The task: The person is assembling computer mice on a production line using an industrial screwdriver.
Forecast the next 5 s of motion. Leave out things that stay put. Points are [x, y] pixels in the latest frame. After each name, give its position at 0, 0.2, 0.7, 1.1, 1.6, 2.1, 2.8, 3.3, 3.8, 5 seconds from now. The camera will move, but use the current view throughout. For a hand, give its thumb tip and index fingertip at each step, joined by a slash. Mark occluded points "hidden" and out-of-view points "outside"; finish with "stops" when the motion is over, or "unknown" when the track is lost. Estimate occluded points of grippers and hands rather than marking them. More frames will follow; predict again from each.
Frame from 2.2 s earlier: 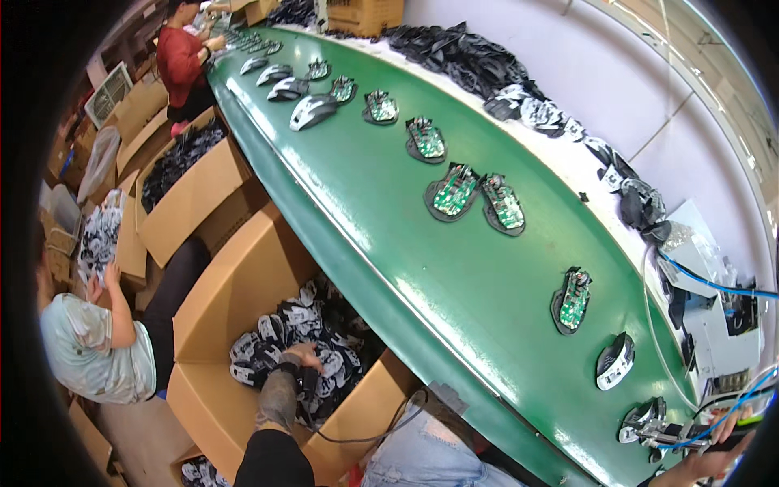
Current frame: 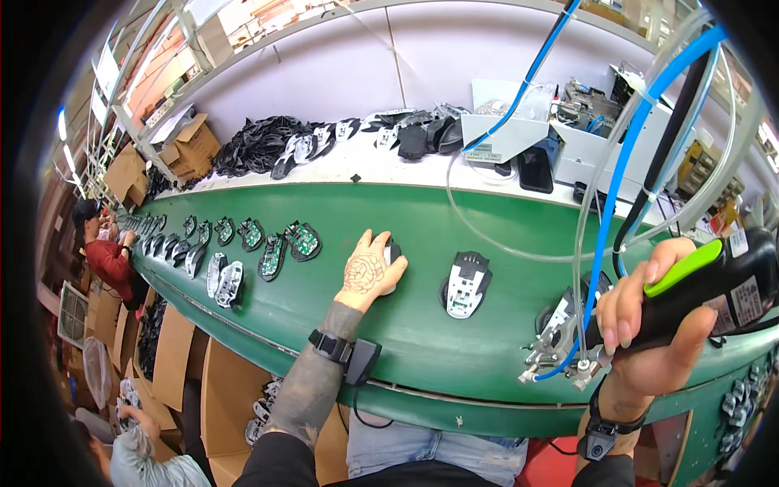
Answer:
black and green industrial screwdriver: [676, 298] [674, 277] [672, 279] [668, 279] [675, 274] [673, 271] [668, 271] [663, 272] [667, 270] [669, 264]
black and silver mouse: [385, 261] [386, 259] [381, 267] [392, 275] [402, 277] [375, 289] [387, 286] stops
black and silver mouse: [229, 284] [229, 284] [229, 284] [229, 284] [229, 284] [229, 284] [289, 302] [349, 303] [325, 255] [359, 234]
left hand: [402, 261]/[385, 235] [403, 265]/[389, 236] [401, 274]/[391, 239] [396, 301]/[394, 249] [401, 290]/[401, 251] [409, 289]/[400, 254] [282, 271]/[283, 283] [360, 300]/[334, 272] [336, 243]/[305, 227] [382, 236]/[372, 211]
right hand: [714, 319]/[654, 268] [718, 293]/[655, 248] [717, 288]/[649, 244] [722, 283]/[646, 238] [721, 268]/[640, 232] [711, 267]/[654, 231] [710, 262]/[650, 229] [716, 269]/[651, 230] [714, 278]/[655, 235] [720, 265]/[654, 224]

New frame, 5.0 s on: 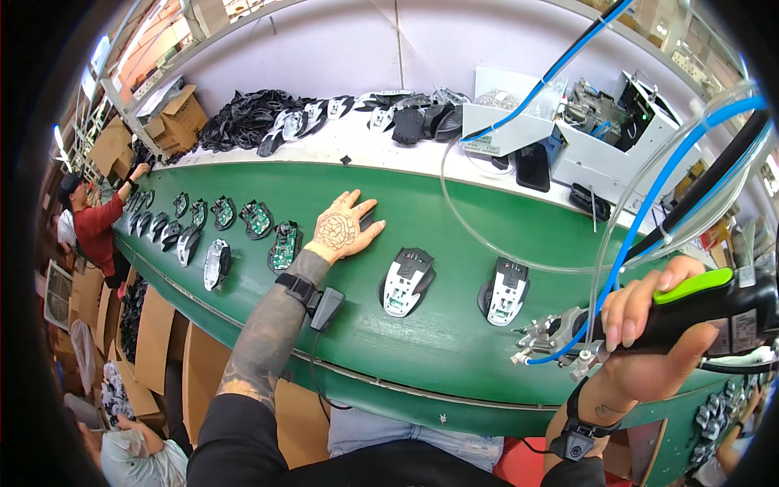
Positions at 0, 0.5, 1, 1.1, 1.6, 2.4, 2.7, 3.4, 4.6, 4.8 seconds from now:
black and green industrial screwdriver: [676, 317] [668, 329] [670, 325] [665, 324] [667, 319] [675, 314] [680, 302] [669, 311] [666, 302] [666, 304]
black and silver mouse: [407, 281] [407, 281] [407, 281] [407, 281] [407, 281] [407, 281] [437, 286] [438, 301] [432, 290] [434, 294]
black and silver mouse: [357, 223] [375, 235] stops
black and silver mouse: [217, 264] [216, 266] [249, 274] [261, 252] [299, 238] [299, 248] stops
left hand: [380, 227]/[371, 200] [236, 271]/[221, 245] [271, 271]/[257, 252] [280, 255]/[266, 235] [315, 239]/[304, 215] [406, 254]/[394, 227] [459, 285]/[451, 250] [440, 268]/[467, 259] [423, 255]/[448, 244] [426, 260]/[455, 247]
right hand: [717, 330]/[668, 274] [710, 336]/[663, 281] [713, 334]/[664, 279] [713, 336]/[662, 279] [704, 332]/[658, 278] [709, 317]/[660, 268] [729, 312]/[680, 260] [728, 369]/[681, 258] [730, 356]/[676, 252] [727, 355]/[672, 252]

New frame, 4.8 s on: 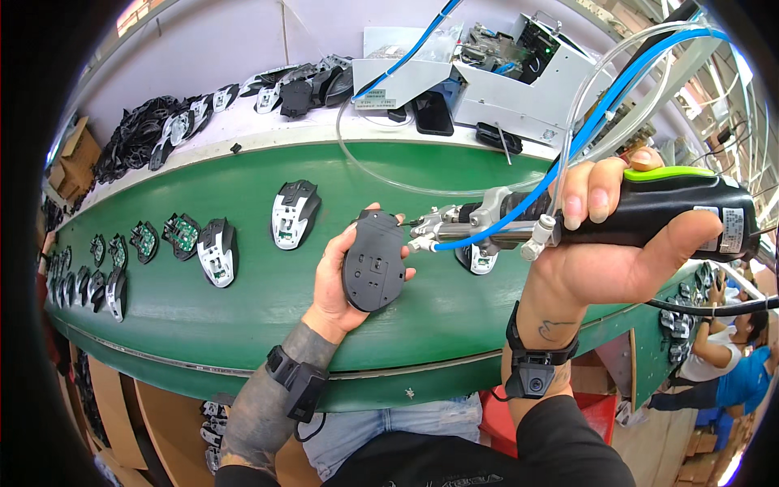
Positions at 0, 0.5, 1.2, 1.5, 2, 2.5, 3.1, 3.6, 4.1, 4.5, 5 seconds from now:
black and green industrial screwdriver: [643, 209] [648, 209] [623, 250] [669, 252] [635, 272] [664, 220] [697, 221] [673, 220] [670, 215] [679, 219] [675, 207]
black and silver mouse: [374, 261] [366, 251] [337, 242] [341, 243] [350, 250] [377, 252] [415, 249] stops
black and silver mouse: [295, 214] [295, 214] [295, 214] [295, 214] [295, 214] [295, 214] [325, 242] [363, 274] [370, 279] [352, 260] [363, 270]
left hand: [353, 226]/[380, 205] [348, 218]/[370, 197] [315, 216]/[336, 190] [316, 215]/[331, 197] [327, 220]/[347, 203] [357, 218]/[365, 199] [339, 236]/[319, 201] [341, 234]/[373, 214] [352, 237]/[389, 221] [331, 224]/[359, 205] [341, 231]/[374, 205]
right hand: [715, 247]/[639, 158] [725, 258]/[648, 150] [724, 288]/[621, 175] [757, 299]/[689, 183] [749, 327]/[649, 186] [770, 258]/[653, 138] [773, 257]/[700, 148] [755, 285]/[690, 154] [752, 273]/[675, 157] [758, 269]/[687, 153] [751, 251]/[673, 152]

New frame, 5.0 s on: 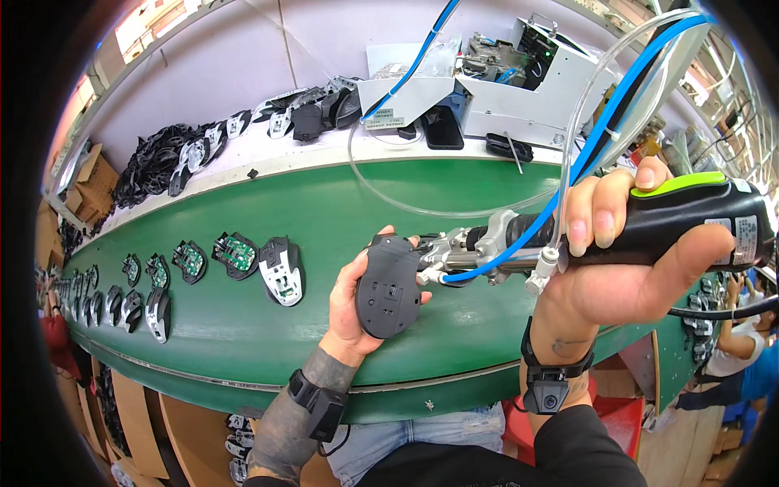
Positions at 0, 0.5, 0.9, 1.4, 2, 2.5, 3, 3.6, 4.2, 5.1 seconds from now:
black and green industrial screwdriver: [648, 220] [642, 255] [615, 284] [631, 285] [654, 311] [584, 373] [531, 400] [690, 263] [673, 242] [721, 256]
black and silver mouse: [388, 286] [338, 270] [325, 274] [314, 276] [324, 280] [317, 287] [309, 291] [374, 282] stops
black and silver mouse: [281, 270] [281, 270] [281, 270] [281, 270] [281, 270] [281, 270] [281, 270] [291, 274] [332, 298] [332, 297]
left hand: [367, 253]/[394, 227] [321, 240]/[342, 218] [313, 243]/[334, 217] [304, 244]/[327, 218] [316, 247]/[334, 228] [312, 253]/[335, 231] [307, 256]/[330, 233] [320, 281]/[298, 247] [313, 263]/[349, 239] [320, 274]/[347, 242]
right hand: [728, 252]/[644, 171] [744, 300]/[639, 179] [738, 329]/[613, 202] [754, 350]/[629, 196] unknown

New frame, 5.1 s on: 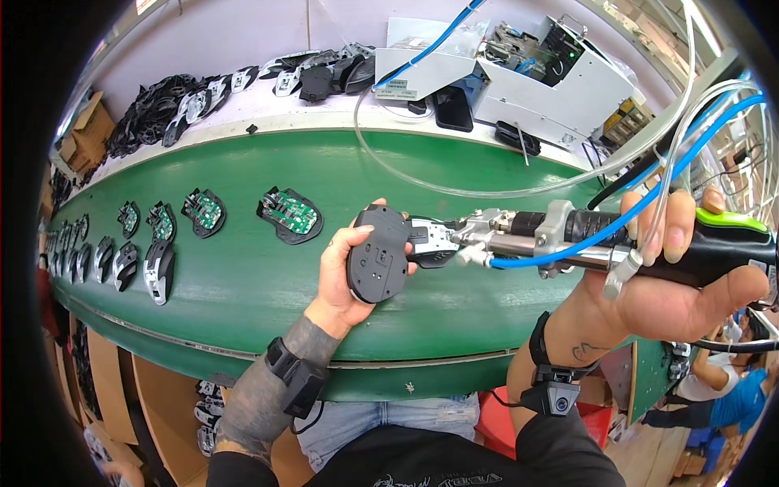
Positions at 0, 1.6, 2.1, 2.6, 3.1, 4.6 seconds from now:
black and green industrial screwdriver: [696, 246] [715, 263] [689, 297] [729, 293] [691, 289] [731, 227]
black and silver mouse: [377, 253] [349, 239] [333, 241] [296, 228] [303, 242] [433, 292]
black and silver mouse top shell: [158, 272] [158, 272] [158, 272] [158, 272] [158, 272] [282, 225]
left hand: [365, 230]/[387, 204] [349, 211]/[356, 185] [343, 233]/[346, 182] [302, 210]/[311, 173] [313, 229]/[325, 179] [307, 225]/[285, 196]
right hand: [763, 300]/[711, 175] [770, 326]/[730, 194] unknown

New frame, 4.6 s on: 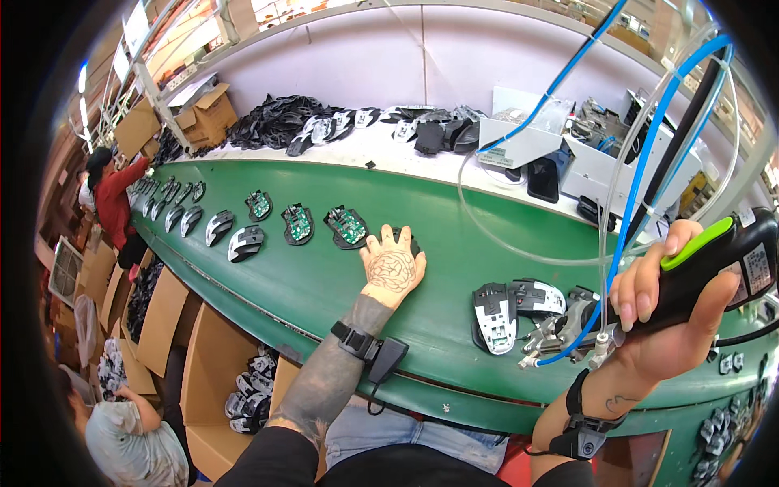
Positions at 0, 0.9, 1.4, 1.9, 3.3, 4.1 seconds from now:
black and green industrial screwdriver: [688, 278] [670, 263] [671, 266] [674, 268] [672, 276] [662, 281]
black and silver mouse top shell: [399, 250] [412, 258] [412, 267] [420, 280] stops
black and silver mouse top shell: [245, 242] [245, 242] [245, 242] [245, 242] [367, 223] [386, 238]
left hand: [418, 255]/[404, 228] [424, 274]/[419, 239] [432, 279]/[430, 247] [383, 256]/[382, 225] [376, 238]/[375, 201] [350, 214]/[344, 193]
right hand: [741, 286]/[672, 239] [722, 263]/[661, 231] [729, 269]/[667, 223] [710, 257]/[663, 231] [713, 282]/[660, 246] [703, 278]/[658, 247]

